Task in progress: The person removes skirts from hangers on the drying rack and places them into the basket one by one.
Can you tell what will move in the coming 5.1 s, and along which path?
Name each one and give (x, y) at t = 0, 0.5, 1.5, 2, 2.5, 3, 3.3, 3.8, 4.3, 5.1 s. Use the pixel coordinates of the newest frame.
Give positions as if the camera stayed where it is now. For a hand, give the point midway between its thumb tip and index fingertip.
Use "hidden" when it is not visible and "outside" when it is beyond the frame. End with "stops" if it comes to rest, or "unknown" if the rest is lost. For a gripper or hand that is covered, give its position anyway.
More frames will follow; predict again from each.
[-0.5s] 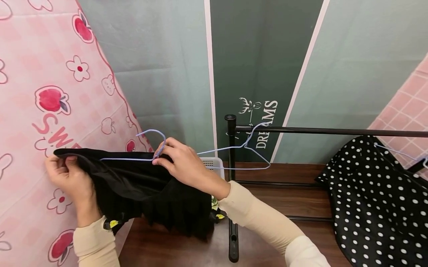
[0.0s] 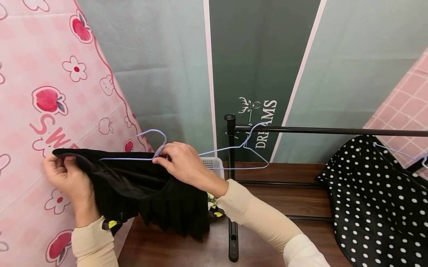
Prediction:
light blue wire hanger: (154, 159) (158, 150) (152, 148) (149, 151) (143, 154) (152, 159) (149, 164) (150, 154) (159, 140) (178, 127)
black pleated skirt: (148, 190) (154, 184) (147, 183) (142, 185) (137, 187) (139, 190) (134, 192) (137, 189) (151, 180) (167, 171)
left hand: (66, 154) (71, 147) (63, 142) (54, 147) (41, 154) (51, 157) (44, 159) (50, 153) (68, 148) (101, 138)
right hand: (155, 161) (158, 150) (155, 148) (152, 151) (144, 153) (153, 161) (150, 166) (151, 154) (159, 138) (178, 124)

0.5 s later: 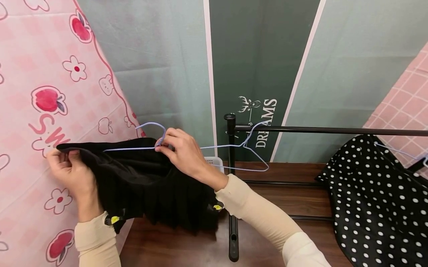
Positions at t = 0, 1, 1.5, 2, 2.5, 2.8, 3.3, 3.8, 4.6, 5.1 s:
light blue wire hanger: (157, 149) (152, 147) (148, 150) (143, 154) (151, 159) (148, 163) (150, 154) (159, 139) (177, 127) (178, 129)
black pleated skirt: (154, 184) (146, 182) (141, 184) (137, 186) (138, 189) (134, 192) (136, 188) (150, 180) (167, 170) (171, 169)
left hand: (70, 147) (62, 142) (54, 147) (41, 153) (50, 156) (44, 158) (50, 153) (68, 148) (101, 138) (111, 139)
right hand: (157, 149) (154, 147) (151, 151) (144, 152) (152, 161) (149, 166) (150, 154) (159, 137) (177, 124) (180, 125)

